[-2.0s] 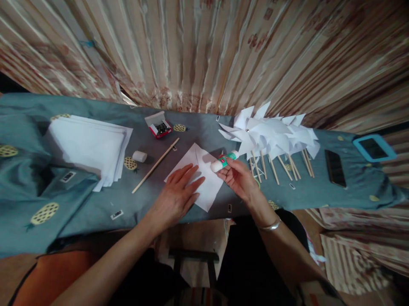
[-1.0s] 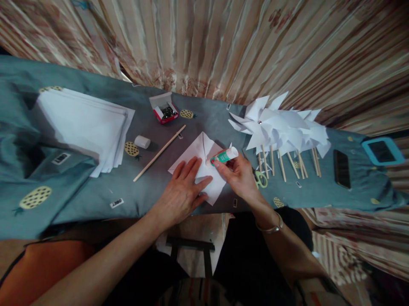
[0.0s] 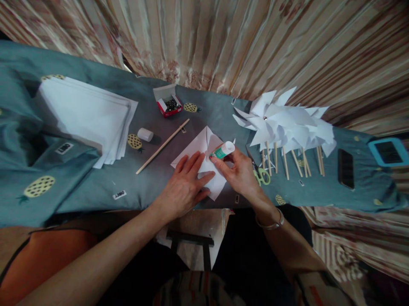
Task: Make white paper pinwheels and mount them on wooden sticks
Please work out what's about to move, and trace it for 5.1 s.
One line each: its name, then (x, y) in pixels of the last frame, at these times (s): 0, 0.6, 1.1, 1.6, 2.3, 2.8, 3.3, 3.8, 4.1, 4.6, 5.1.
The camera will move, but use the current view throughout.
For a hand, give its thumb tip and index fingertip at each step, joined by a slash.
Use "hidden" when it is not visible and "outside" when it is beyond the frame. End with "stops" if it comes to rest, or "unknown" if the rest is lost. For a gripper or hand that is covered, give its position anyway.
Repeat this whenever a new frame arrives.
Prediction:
green and white glue stick: (222, 152) (220, 153) (218, 156) (219, 158) (222, 159) (223, 157) (223, 154) (221, 153) (219, 153) (219, 156) (238, 146)
left hand: (206, 191)/(214, 175) (207, 190)/(214, 174) (206, 191)/(215, 172) (207, 191)/(215, 172) (206, 192)/(214, 173) (207, 192)/(214, 173) (207, 193)/(214, 175) (208, 192)/(214, 175) (208, 192)/(214, 175) (207, 193)/(214, 174) (204, 185)/(209, 162)
right hand: (212, 158)/(216, 155) (210, 161)/(213, 155) (209, 164)/(210, 157) (210, 166)/(210, 160) (213, 167)/(213, 161) (214, 166)/(214, 161) (213, 162)/(214, 157) (211, 161)/(213, 156) (210, 163)/(211, 157) (210, 166)/(212, 162) (244, 143)/(237, 142)

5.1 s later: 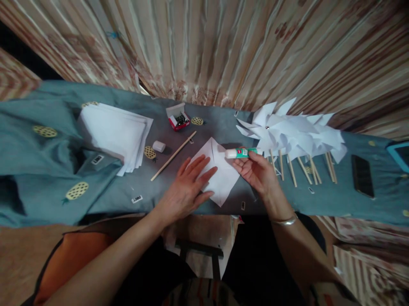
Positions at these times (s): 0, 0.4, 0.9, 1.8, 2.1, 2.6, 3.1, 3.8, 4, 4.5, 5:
green and white glue stick: (242, 154) (230, 159) (230, 162) (231, 166) (223, 168) (164, 144) stops
white glue stick cap: (159, 146) (160, 147) (199, 166) (209, 166) (206, 168) (146, 152) (149, 156) stops
left hand: (211, 191)/(216, 169) (156, 153)/(166, 143) (206, 173)/(199, 165) (214, 173)/(208, 163) (213, 175)/(210, 165) (159, 151)/(154, 142) (211, 199)/(217, 189) (212, 186)/(214, 186) (213, 186)/(214, 186) (213, 187)/(214, 177) (212, 187)/(215, 184)
right hand: (247, 151)/(241, 151) (239, 155)/(231, 156) (238, 163)/(231, 157) (238, 169)/(232, 161) (230, 172)/(223, 164) (229, 170)/(226, 162) (240, 176)/(229, 176) (223, 187)/(223, 179) (220, 181)/(219, 182) (219, 179)/(218, 181) (220, 178)/(221, 179)

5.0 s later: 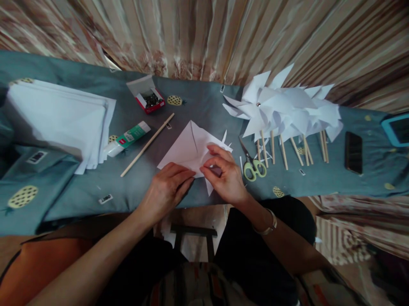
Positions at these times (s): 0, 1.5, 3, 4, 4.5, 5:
white paper square for a pinwheel: (195, 156) (196, 157) (192, 157) (185, 157) stops
left hand: (193, 180)/(197, 176) (193, 180)/(196, 174) (177, 189)/(183, 187) (189, 194)/(200, 183) (189, 193)/(198, 182) (190, 192)/(197, 179)
right hand: (202, 168)/(203, 170) (209, 168)/(196, 160) (220, 172)/(210, 162) (198, 167)/(194, 167) (196, 166)/(195, 167) (196, 165)/(195, 167)

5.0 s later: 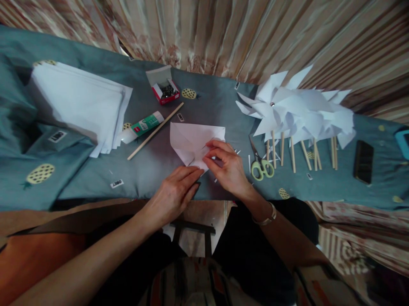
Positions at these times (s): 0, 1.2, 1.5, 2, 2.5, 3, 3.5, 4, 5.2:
left hand: (198, 184)/(206, 173) (198, 185)/(207, 174) (199, 185)/(205, 177) (197, 182)/(203, 174) (177, 168)/(190, 160) (201, 185)/(203, 173) (198, 179)/(200, 175) (197, 179)/(200, 179) (196, 185)/(202, 177)
right hand: (205, 158)/(204, 161) (205, 161)/(195, 158) (203, 166)/(192, 158) (218, 157)/(204, 143) (226, 140)/(224, 127) (221, 163)/(221, 155) (229, 161)/(220, 155) (213, 167)/(210, 163) (203, 158)/(201, 160)

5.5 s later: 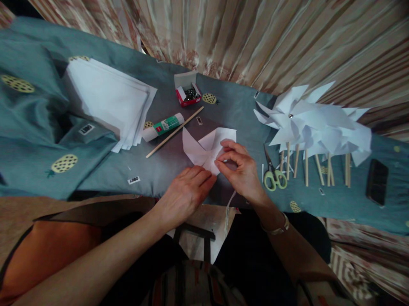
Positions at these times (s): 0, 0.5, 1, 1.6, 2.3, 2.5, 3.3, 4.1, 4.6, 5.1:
white paper square for a pinwheel: (209, 152) (209, 152) (210, 153) (209, 151) (220, 156) (219, 156) (224, 158) (221, 158) stops
left hand: (212, 188)/(216, 183) (213, 188)/(215, 182) (212, 187)/(215, 182) (213, 187)/(214, 183) (207, 184)/(212, 180) (193, 164)/(199, 159) (216, 188)/(214, 190) (215, 189)/(214, 191) (220, 194)/(223, 189) (223, 197)/(226, 189)
right hand: (218, 161)/(217, 163) (219, 161)/(217, 164) (218, 163)/(207, 159) (218, 169)/(205, 158) (233, 144)/(234, 125) (239, 147)/(239, 134) (259, 164)/(247, 160) (242, 173)/(240, 170) (230, 168)/(226, 169) (227, 166)/(223, 167)

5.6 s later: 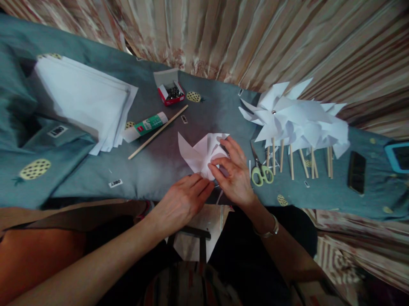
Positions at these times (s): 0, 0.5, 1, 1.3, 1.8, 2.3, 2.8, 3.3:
left hand: (210, 196)/(213, 187) (210, 196)/(213, 187) (209, 196)/(212, 188) (206, 192)/(211, 184) (180, 168)/(182, 166) (190, 170)/(189, 161) (206, 166)/(200, 155) (219, 168)/(208, 152)
right hand: (214, 164)/(210, 165) (213, 166)/(205, 164) (215, 168)/(202, 163) (214, 169)/(202, 163) (216, 172)/(204, 162) (214, 172)/(203, 164) (213, 170)/(202, 163) (214, 184)/(208, 161)

